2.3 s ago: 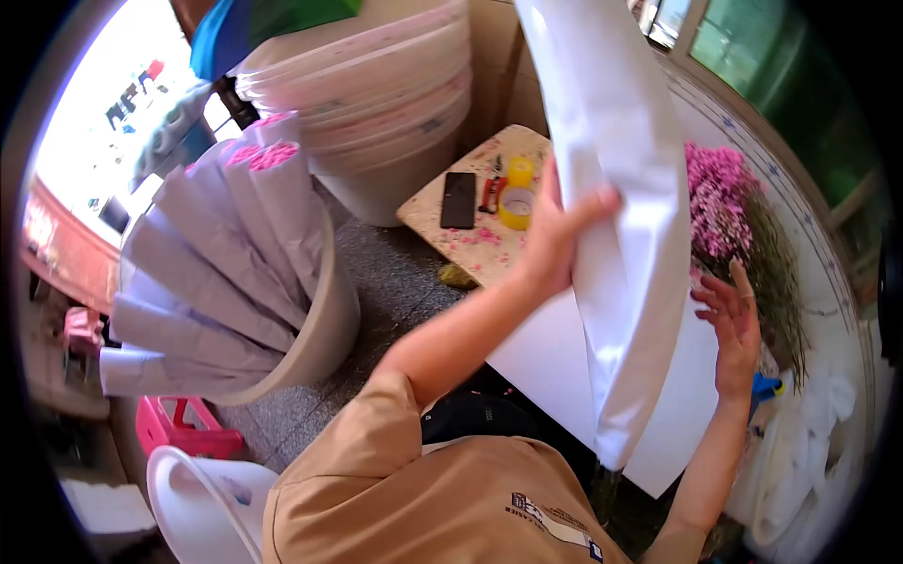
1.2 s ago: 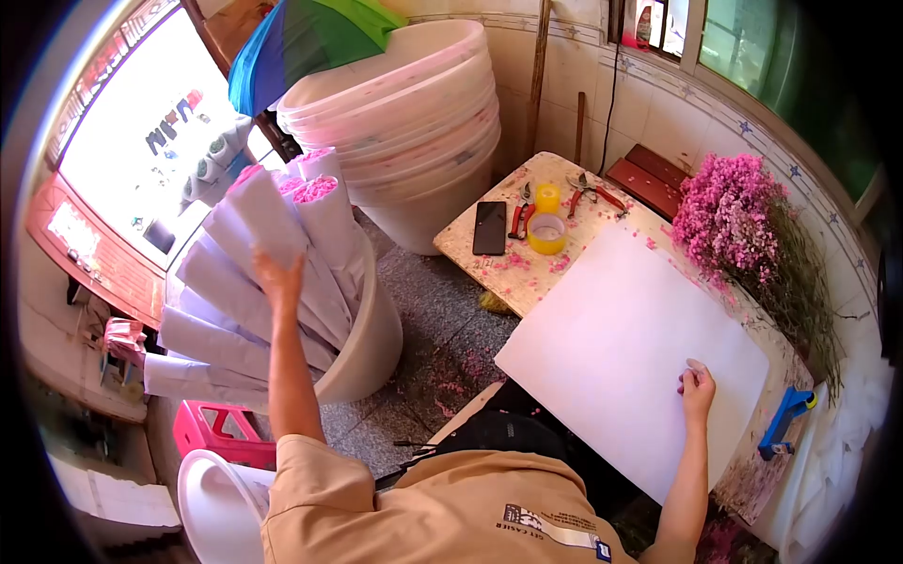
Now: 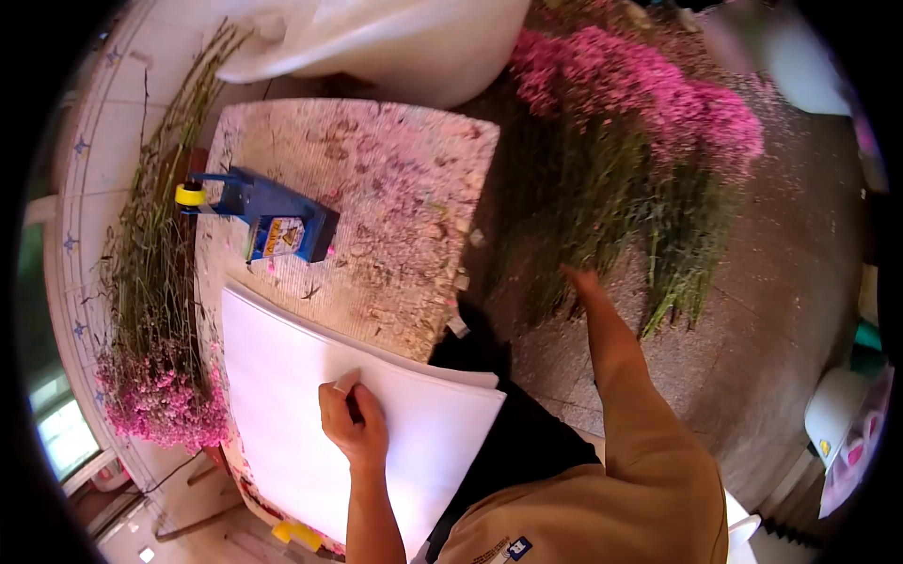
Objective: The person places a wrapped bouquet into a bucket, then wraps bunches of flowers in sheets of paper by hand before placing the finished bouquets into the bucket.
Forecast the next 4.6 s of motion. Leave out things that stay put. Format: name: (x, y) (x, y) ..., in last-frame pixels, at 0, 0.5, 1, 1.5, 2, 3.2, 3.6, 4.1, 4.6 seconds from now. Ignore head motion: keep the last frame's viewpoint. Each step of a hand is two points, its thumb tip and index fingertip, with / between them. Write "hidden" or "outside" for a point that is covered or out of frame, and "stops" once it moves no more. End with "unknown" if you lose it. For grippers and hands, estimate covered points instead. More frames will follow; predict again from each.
bunch of pink flowers: (593, 155) (580, 161) (638, 101) hidden (219, 282) (334, 410) (270, 464) (310, 519) (319, 443)
left hand: (358, 387)/(358, 375) (356, 388)/(357, 374) (395, 465)/(377, 451) (428, 535)/(403, 522) (410, 529)/(386, 518) outside/(378, 535) outside/(421, 550) outside (282, 510)/(281, 497)
right hand: (561, 265)/(583, 265) (563, 254)/(559, 254) (678, 127)/(664, 132) unknown

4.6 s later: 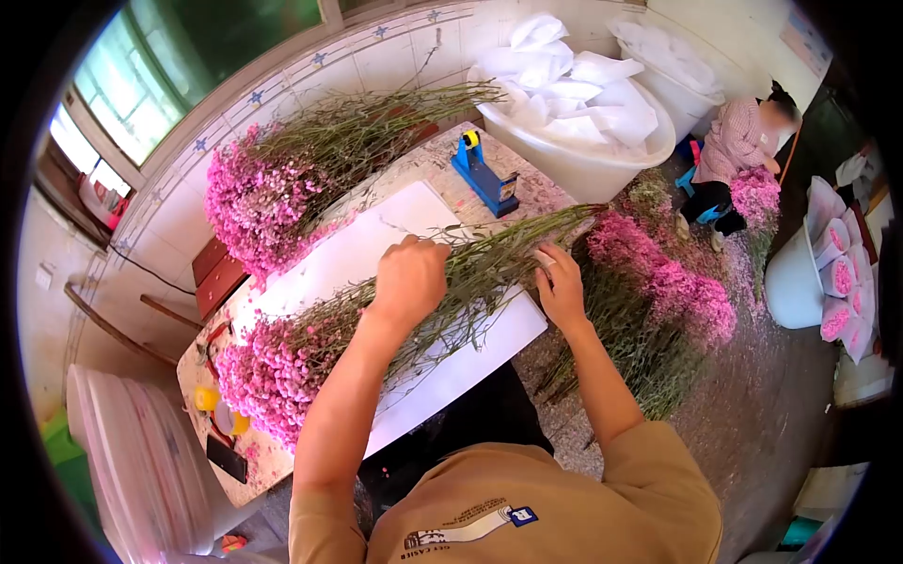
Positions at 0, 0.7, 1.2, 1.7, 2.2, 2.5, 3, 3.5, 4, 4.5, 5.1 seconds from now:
bunch of pink flowers: (381, 317) (393, 308) (387, 307) (387, 309) (379, 343) (382, 344) (398, 338) (380, 346) (296, 411) (314, 442) (292, 427)
sprig of pink flowers: hidden hidden hidden (362, 310) (129, 409) (106, 412) (143, 118) hidden hidden hidden hidden
left hand: (436, 264)/(442, 258) (465, 244)/(464, 245) (481, 255)/(480, 254) (447, 277)/(449, 278) unknown
right hand: (541, 270)/(540, 253) (533, 226)/(546, 198) (525, 214)/(539, 195) (516, 225)/(533, 213) (516, 218)/(527, 197) (517, 218)/(519, 200) (518, 221)/(520, 202) (517, 216)/(523, 199) (233, 345)/(253, 333) (293, 442)/(285, 411) (290, 428)/(271, 414)

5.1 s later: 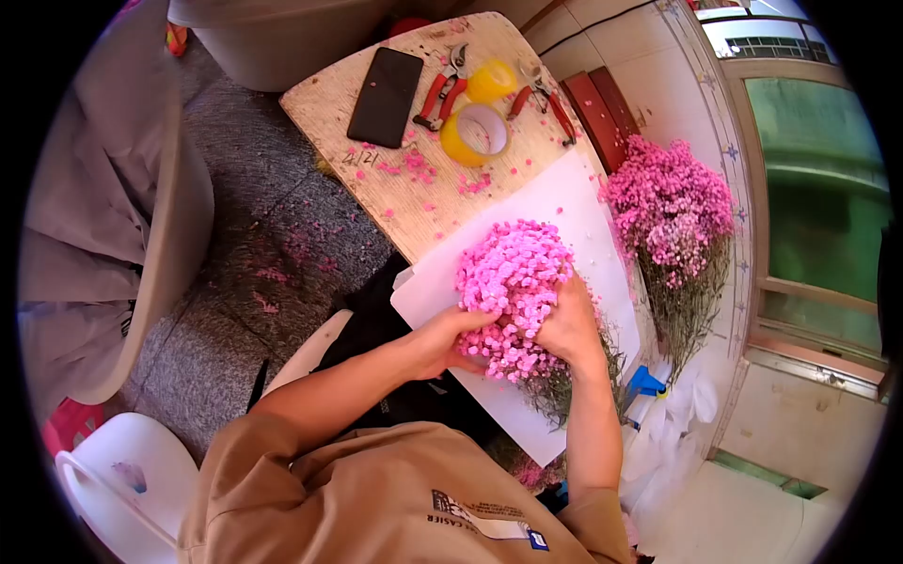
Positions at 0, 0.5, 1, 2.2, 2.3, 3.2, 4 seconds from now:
bunch of pink flowers: (529, 317) (515, 324) (514, 319) (514, 321) (513, 320) (509, 323) (541, 341)
white wrapping paper sheet: (543, 233) (543, 233) (543, 233) (543, 233) (543, 233) (543, 233) (540, 253)
left hand: (499, 312)/(511, 311) (472, 391)/(474, 381) (486, 234)/(488, 228) (475, 241)/(479, 235) (441, 227)/(446, 219) (463, 394)/(470, 382) (469, 379)/(487, 370)
right hand: (520, 306)/(532, 267) (509, 320)/(517, 285) (492, 332)/(535, 278) (490, 332)/(536, 274) (495, 327)/(528, 276) (499, 321)/(508, 283) (511, 306)/(516, 249)

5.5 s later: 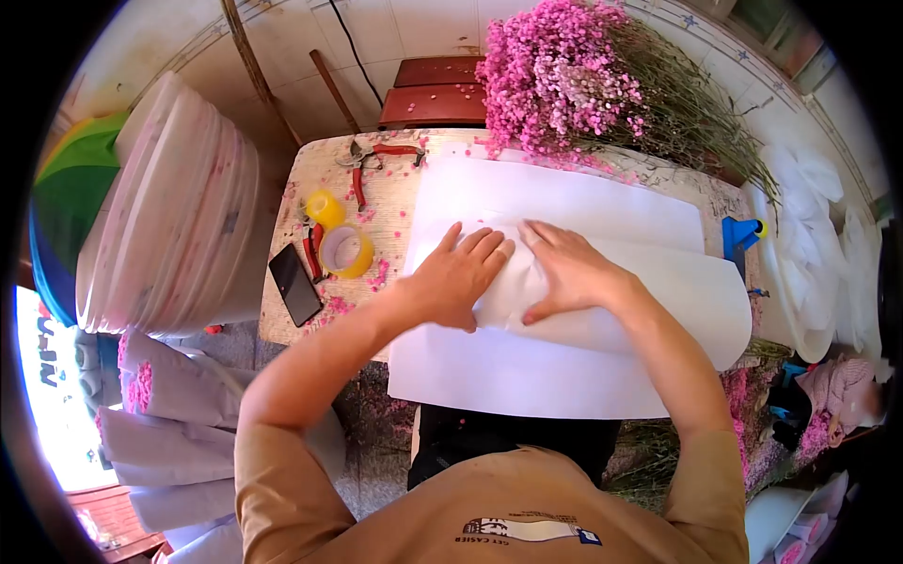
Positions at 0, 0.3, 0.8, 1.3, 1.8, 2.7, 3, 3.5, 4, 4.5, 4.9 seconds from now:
white wrapping paper sheet: (578, 289) (566, 301) (556, 318) (569, 285) (571, 337) (581, 319) (585, 324) (583, 323) (563, 354) (564, 353) (566, 361)
left hand: (470, 318)/(509, 238) (470, 317)/(510, 245) (474, 323)/(504, 277) (488, 293)/(517, 230) (482, 367)/(496, 312) (482, 348)/(494, 306) (485, 364)/(497, 320) (500, 355)/(521, 304) (505, 383)/(527, 339) (501, 388)/(522, 353) (526, 407)/(527, 360)
right hand: (536, 312)/(531, 222) (554, 342)/(536, 256) (553, 345)/(535, 276) (563, 292)/(546, 262) (565, 374)/(549, 320) (563, 369)/(546, 314) (563, 379)/(549, 321) (562, 358)/(553, 321) (563, 406)/(568, 354) (560, 388)/(534, 317) (558, 487)/(549, 447)

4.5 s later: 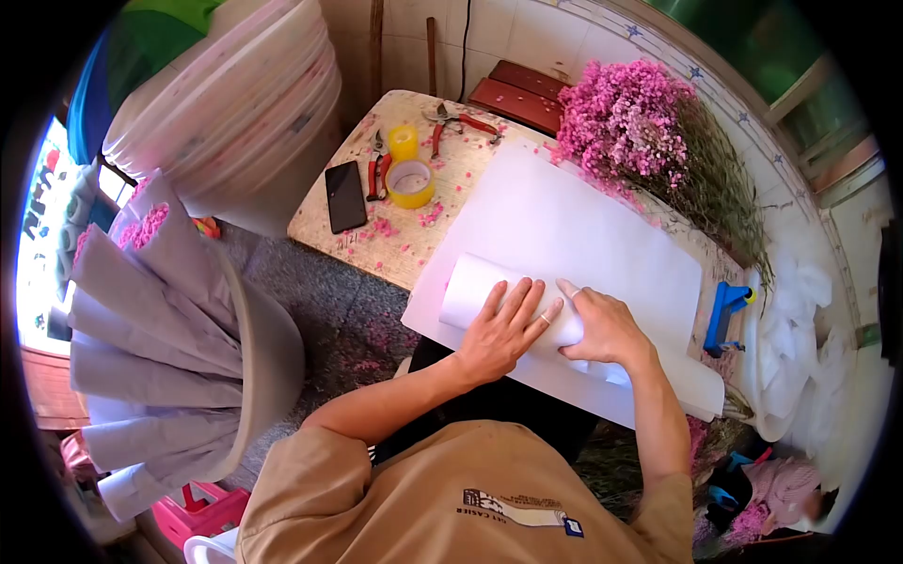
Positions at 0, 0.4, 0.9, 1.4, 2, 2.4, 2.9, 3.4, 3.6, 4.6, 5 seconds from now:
white wrapping paper sheet: (571, 333) (577, 336) (580, 333) (576, 333) (571, 332) (571, 334) (578, 339) (630, 351) (600, 339) (562, 328) (615, 347)
left hand: (523, 332)/(555, 301) (538, 357)/(557, 309) (548, 353)/(557, 304) unknown
right hand: (570, 351)/(566, 282) (549, 443)/(556, 394) (641, 404)/(656, 375) (644, 391)/(655, 367) (647, 383)/(659, 365) (649, 388)/(662, 368) (654, 412)/(680, 387) (746, 386)/(762, 376) (628, 382)/(643, 356) (565, 366)/(571, 324) (714, 327)/(721, 317)

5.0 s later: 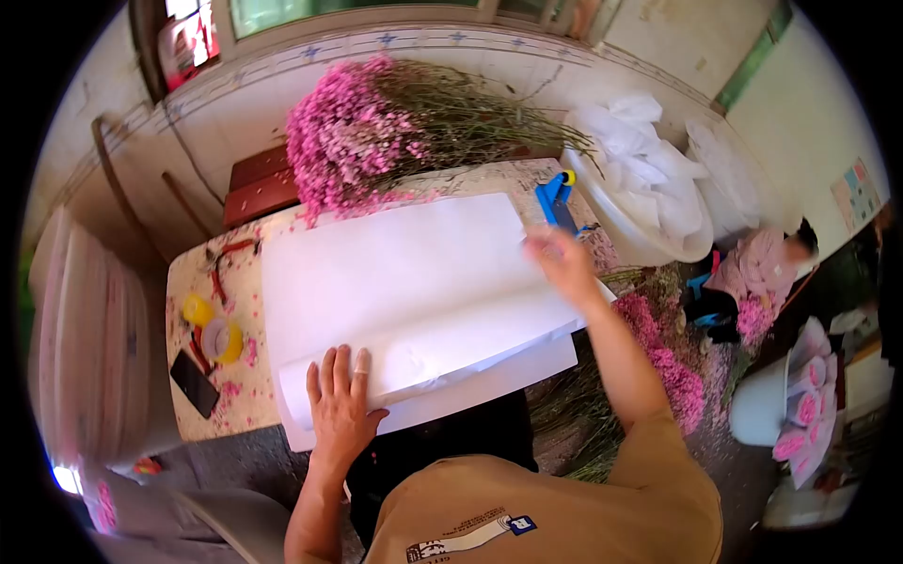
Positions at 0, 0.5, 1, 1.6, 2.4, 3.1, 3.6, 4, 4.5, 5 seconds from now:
white wrapping paper sheet: (444, 350) (447, 346) (450, 343) (418, 358) (457, 337) (422, 351) (382, 374) (373, 367) (414, 349) (493, 315)
right hand: (525, 253)/(527, 237) (590, 202)/(594, 207) (592, 243)/(604, 251) (383, 385)/(409, 384) (590, 204)/(594, 214) (602, 248)/(617, 252) (294, 390)/(318, 399) (327, 409)/(347, 381) (401, 344)/(393, 298) (470, 347)/(460, 317)

